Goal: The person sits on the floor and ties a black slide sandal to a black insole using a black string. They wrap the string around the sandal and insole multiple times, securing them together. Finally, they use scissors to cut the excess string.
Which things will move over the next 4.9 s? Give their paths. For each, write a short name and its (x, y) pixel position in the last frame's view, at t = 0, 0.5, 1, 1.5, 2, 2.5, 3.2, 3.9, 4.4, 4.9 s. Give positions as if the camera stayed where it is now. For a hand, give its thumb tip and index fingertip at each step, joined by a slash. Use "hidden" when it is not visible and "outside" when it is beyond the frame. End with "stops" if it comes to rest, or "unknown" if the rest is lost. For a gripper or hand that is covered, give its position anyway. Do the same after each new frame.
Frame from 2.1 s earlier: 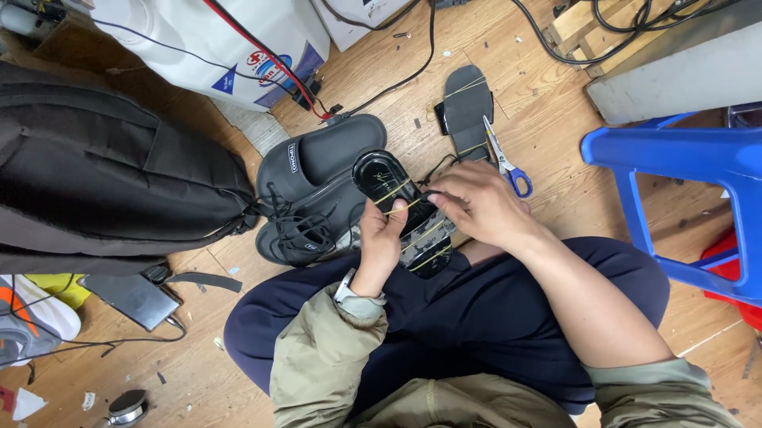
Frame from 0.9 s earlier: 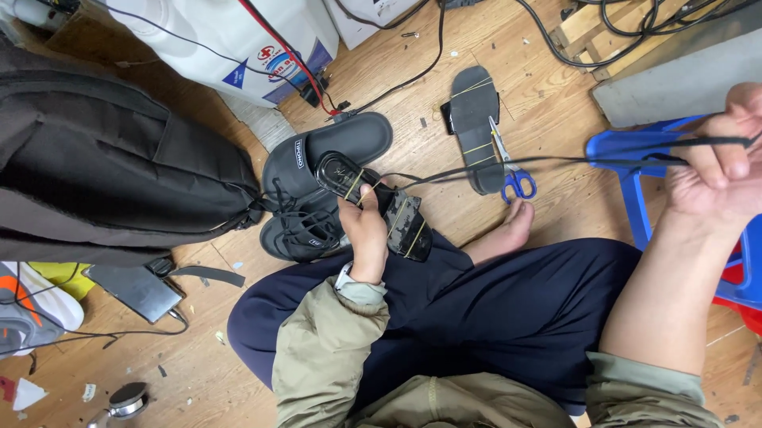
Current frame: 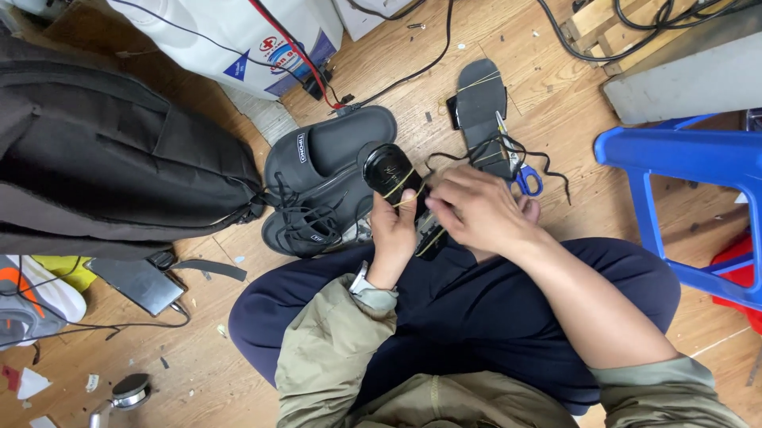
black slide sandal with rubber bands: (405, 196) (382, 198) (408, 199) (403, 205) (446, 252) (470, 289) (449, 258) (445, 195) (446, 198) (408, 171)
black string: (494, 149) (526, 110) (425, 177) (605, 117) (503, 190) (238, 187) (283, 172) stops
left hand: (406, 194)/(396, 175) (377, 182)/(359, 170) (404, 197)/(395, 174) (385, 185)/(390, 172) (442, 236)/(450, 226) (453, 241)/(463, 241) (435, 228)/(450, 238) (427, 204)/(432, 203) (427, 205)/(432, 208) (422, 188)/(431, 173)
right hand: (431, 201)/(440, 208) (722, 122)/(723, 123) (445, 182)/(444, 178) (646, 111)/(635, 110) (526, 209)/(528, 209) (211, 224)/(192, 225) (448, 235)/(453, 163) (444, 204)/(444, 191) (452, 203)/(450, 200) (452, 224)/(454, 169)

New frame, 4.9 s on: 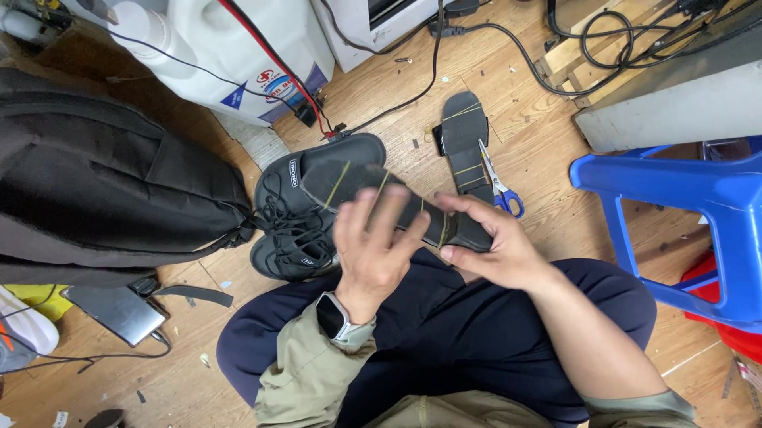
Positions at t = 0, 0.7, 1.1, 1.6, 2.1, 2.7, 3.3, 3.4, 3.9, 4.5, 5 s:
black slide sandal with rubber bands: (395, 209) (346, 257) (348, 272) (354, 263) (358, 260) (365, 259) (392, 231) (410, 225) (465, 244) (408, 202) (424, 193)
blue-handled scissors: (499, 188) (499, 188) (499, 188) (499, 188) (499, 188) (499, 188) (499, 188) (499, 188) (499, 188) (501, 183) (536, 184)
left hand: (410, 228)/(418, 213) (417, 270)/(403, 189) (391, 267)/(392, 185) (409, 260)/(400, 206) (418, 285)/(419, 208) (409, 278)/(415, 255) (416, 284)/(429, 234) (411, 264)/(438, 204) (437, 255)/(453, 244) (411, 211)/(403, 201) (442, 229)/(429, 207)
right hand: (438, 258)/(439, 205) (418, 281)/(427, 230) (413, 284)/(422, 229) (413, 284)/(422, 232) (415, 276)/(427, 227) (418, 289)/(474, 233) (419, 287)/(475, 229) (406, 287)/(449, 233) (442, 243)/(446, 195) (492, 174)/(493, 169) (460, 179)/(493, 162)

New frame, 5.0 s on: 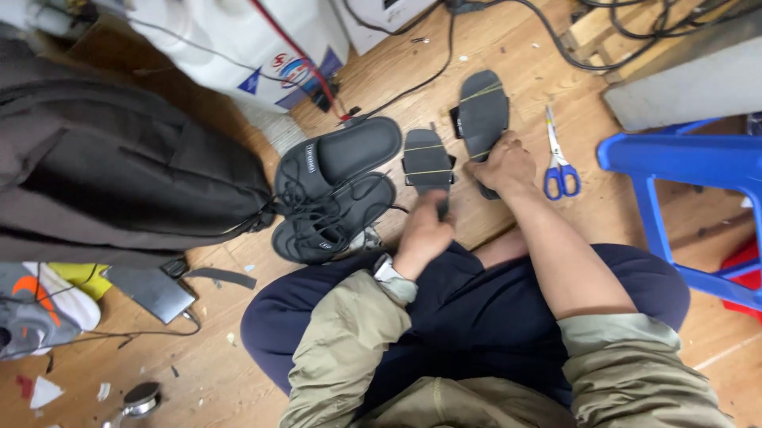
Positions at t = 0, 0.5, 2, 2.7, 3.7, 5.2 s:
black slide sandal with rubber bands: (483, 128) (423, 159) (463, 165) (464, 174) (451, 167) (446, 163)
yellow rubber band: (481, 92) (415, 109) (471, 112) (474, 126) (454, 109) (448, 107)
left hand: (453, 213)/(440, 191) (461, 232)/(429, 198) (463, 248)/(412, 186) (466, 248)/(414, 185) (462, 244)/(418, 184) (455, 241)/(411, 181)
right hand: (473, 164)/(507, 145) (435, 192)/(436, 192) (456, 197)/(451, 183) (432, 208)/(435, 191) (458, 156)/(458, 174) (456, 177)/(455, 180)

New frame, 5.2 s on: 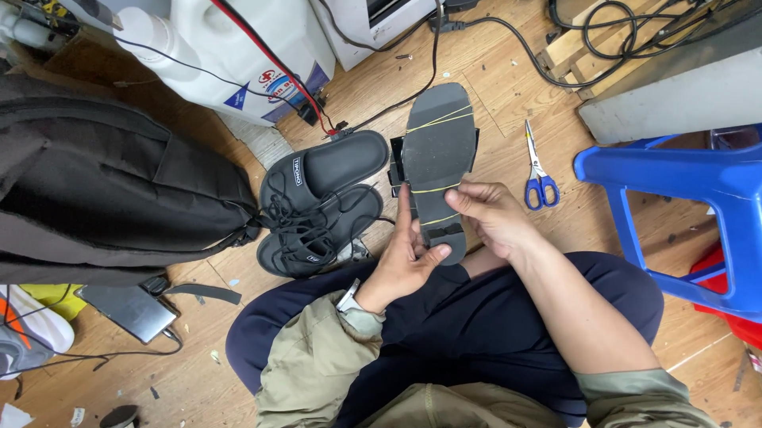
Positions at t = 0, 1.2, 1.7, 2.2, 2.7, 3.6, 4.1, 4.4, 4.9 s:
black slide sandal with rubber bands: (438, 171) (476, 201) (451, 205) (424, 240) (420, 234) (411, 226) (404, 244) (399, 244) (393, 242)
blue-handled scissors: (537, 172) (537, 172) (537, 172) (537, 172) (537, 172) (537, 172) (549, 176) (537, 190) (524, 131)
yellow rubber band: (439, 118) (529, 125) hidden hidden hidden (448, 183) stops
left hand: (445, 248)/(402, 188) (455, 265)/(453, 227) (446, 240)/(414, 189) (435, 220)/(417, 212) (430, 218)/(411, 213) (414, 223)/(393, 221) (407, 229)/(387, 229) (399, 227)/(381, 226) (406, 235)/(382, 218)
right hand: (446, 186)/(445, 188) (550, 118)/(525, 117) (492, 140)/(476, 146) (485, 152)/(485, 164) (480, 155)/(471, 145) (529, 157)/(528, 150) (552, 180)/(563, 176) (526, 196)/(532, 196) (494, 221)/(492, 205)

